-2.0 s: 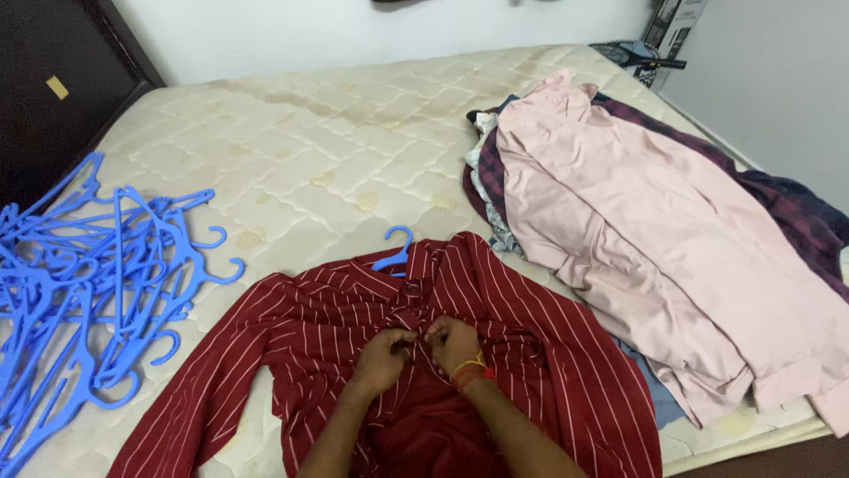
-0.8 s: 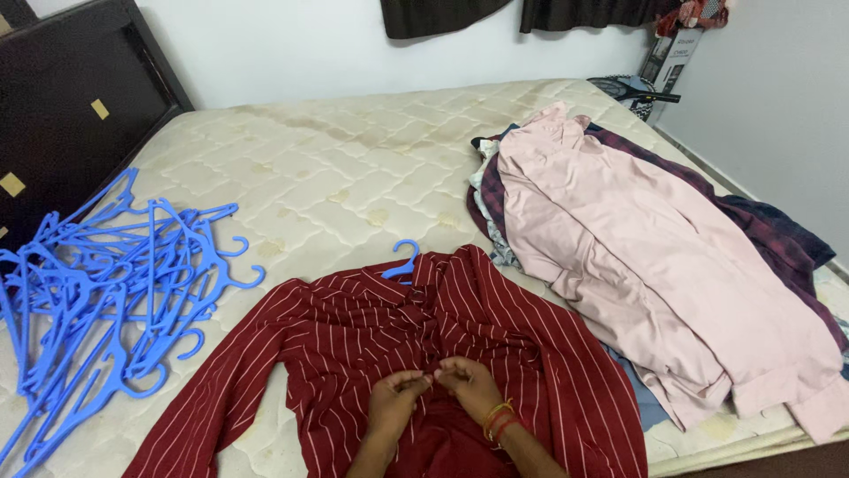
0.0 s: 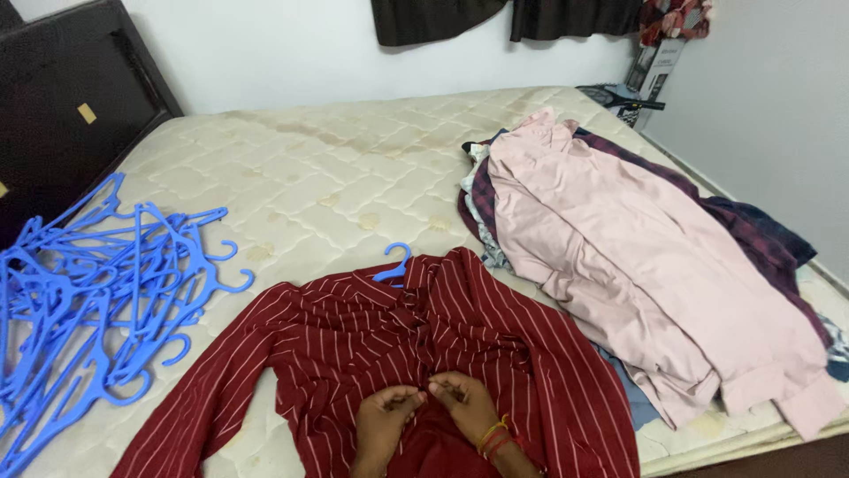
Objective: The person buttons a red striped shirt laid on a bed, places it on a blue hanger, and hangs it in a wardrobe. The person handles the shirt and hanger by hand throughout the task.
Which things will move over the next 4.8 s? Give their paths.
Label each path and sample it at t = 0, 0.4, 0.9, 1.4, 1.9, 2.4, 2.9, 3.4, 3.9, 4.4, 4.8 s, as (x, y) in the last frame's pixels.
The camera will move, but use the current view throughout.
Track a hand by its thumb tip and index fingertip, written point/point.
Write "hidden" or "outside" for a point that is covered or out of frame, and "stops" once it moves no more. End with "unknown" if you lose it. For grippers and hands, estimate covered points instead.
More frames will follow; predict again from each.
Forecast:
red striped shirt: (424, 372) (419, 369) (419, 371) (423, 372) (420, 390) (418, 396) (413, 390) (418, 391) (417, 379) (417, 374) (418, 372)
left hand: (421, 395)/(421, 394) (417, 392)/(419, 386) (415, 387)/(421, 390) (419, 392)/(422, 398) (407, 417)/(405, 410) (388, 420)/(392, 416) (408, 449)/(402, 449) (417, 419)/(411, 417) (415, 417)/(419, 420) (416, 411)/(419, 413) (421, 410)/(421, 421)
right hand: (432, 386)/(428, 383) (431, 389)/(426, 384) (426, 391)/(425, 386) (431, 390)/(430, 393) (438, 406)/(440, 401) (445, 402)/(450, 400) (437, 434)/(435, 413) (435, 428)/(443, 398) (428, 412)/(436, 387) (439, 403)/(435, 391) (427, 411)/(434, 397)

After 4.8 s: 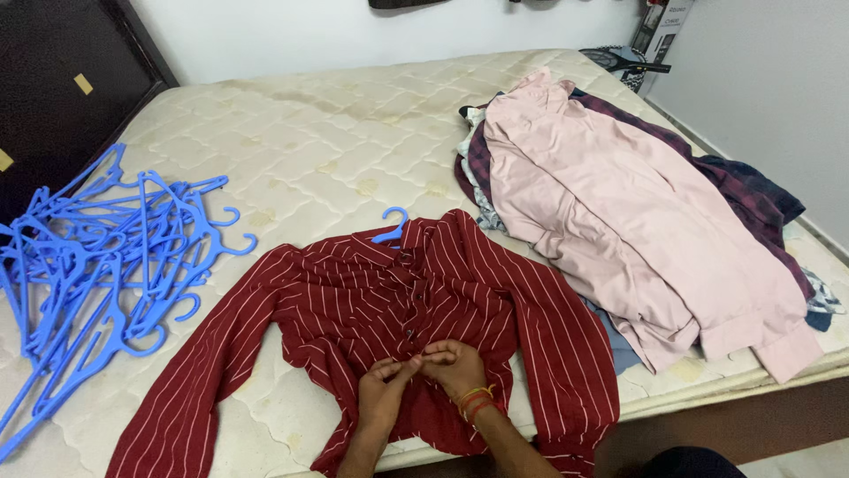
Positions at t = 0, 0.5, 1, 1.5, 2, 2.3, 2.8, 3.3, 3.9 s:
red striped shirt: (409, 328) (409, 327) (402, 329) (400, 324) (406, 322) (407, 323) (409, 330) (410, 340) (400, 365)
left hand: (412, 362)/(413, 373) (407, 365)/(407, 368) (397, 332)/(407, 336) (398, 337)/(409, 345) (409, 322)/(401, 309) (414, 345)/(397, 337) (374, 333)/(381, 331) (396, 368)/(399, 386) outside
right hand: (418, 363)/(424, 351) (421, 365)/(423, 352) (406, 340)/(404, 328) (408, 338)/(408, 335) (418, 306)/(420, 305) (423, 322)/(428, 319) (446, 324)/(446, 324) (442, 359)/(456, 355) outside

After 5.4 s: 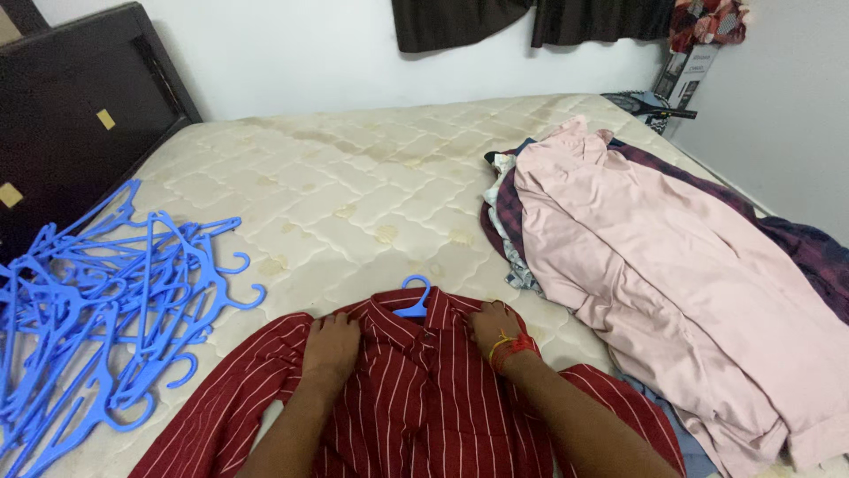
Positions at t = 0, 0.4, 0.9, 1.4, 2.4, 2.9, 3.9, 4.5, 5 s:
red striped shirt: (422, 405) (419, 415) (449, 431) (488, 436) (493, 445) (491, 410) (501, 457) outside outside
blue plastic hanger: (415, 309) (403, 290) (399, 185) outside hidden outside hidden hidden hidden
left hand: (348, 339)/(350, 329) (332, 335)/(331, 323) (275, 268)/(265, 223) outside/(244, 111) unknown
right hand: (475, 333)/(476, 326) (488, 309)/(479, 292) (536, 227)/(549, 212) (705, 27)/outside outside outside outside outside outside

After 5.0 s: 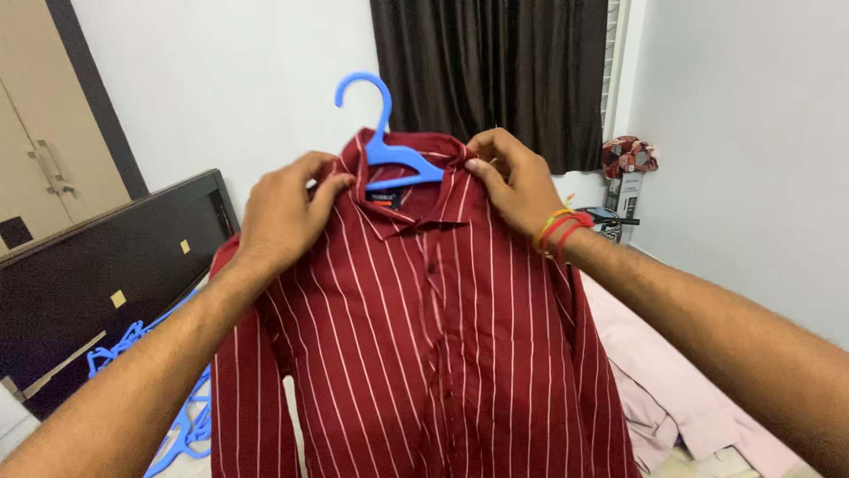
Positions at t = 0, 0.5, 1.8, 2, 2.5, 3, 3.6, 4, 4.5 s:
red striped shirt: (431, 339) (446, 332) (442, 310) (443, 318) (434, 295) (422, 237) (388, 134) (332, 91) (206, 65)
blue plastic hanger: (386, 154) (405, 134) (421, 105) (427, 145) (417, 154) (403, 82) outside outside outside
left hand: (351, 177)/(340, 163) (343, 193)/(325, 183) (326, 171)/(288, 168) (347, 195)/(313, 195) (348, 199)/(319, 197) (325, 138)/(291, 137) outside outside outside
right hand: (468, 160)/(466, 152) (499, 167)/(512, 159) (499, 151)/(530, 153) (494, 182)/(523, 193) (478, 185)/(507, 193) (474, 119)/(505, 131) outside/(493, 6) outside outside

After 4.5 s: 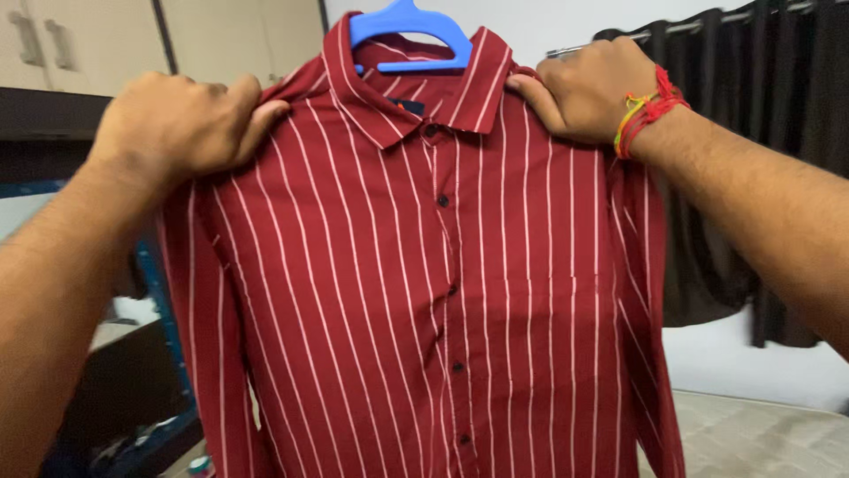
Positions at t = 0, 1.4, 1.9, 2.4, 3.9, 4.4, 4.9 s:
red striped shirt: (435, 285) hidden hidden outside outside outside outside
blue plastic hanger: (405, 20) hidden hidden hidden outside outside outside

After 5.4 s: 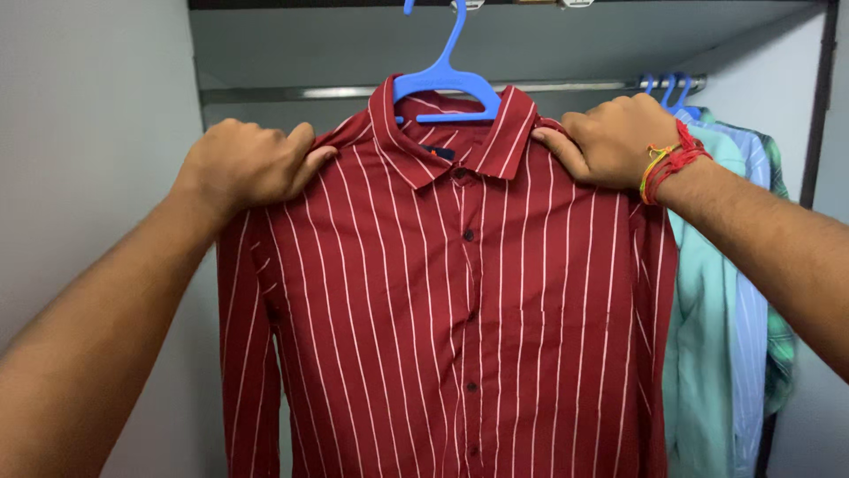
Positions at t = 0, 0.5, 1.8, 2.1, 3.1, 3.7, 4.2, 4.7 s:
red striped shirt: (454, 319) (455, 324) (454, 312) (455, 306) (439, 337) (485, 348) (558, 373) (620, 372)
blue plastic hanger: (442, 77) (438, 92) (440, 90) (446, 86) (416, 99) (461, 98) (542, 110) (626, 104)
left hand: (329, 153)/(283, 156) (328, 168)/(286, 167) (330, 169)/(296, 163) (341, 160)/(311, 153) (324, 180)/(293, 171) (385, 203)/(391, 123) (471, 221)/(473, 145) (533, 218)/(544, 139)
right hand: (542, 138)/(589, 151) (542, 150)/(587, 159) (542, 151)/(586, 166) (543, 145)/(591, 160) (521, 172)/(577, 171) (546, 171)/(584, 145) (633, 187)/(677, 156) (722, 200)/(771, 150)

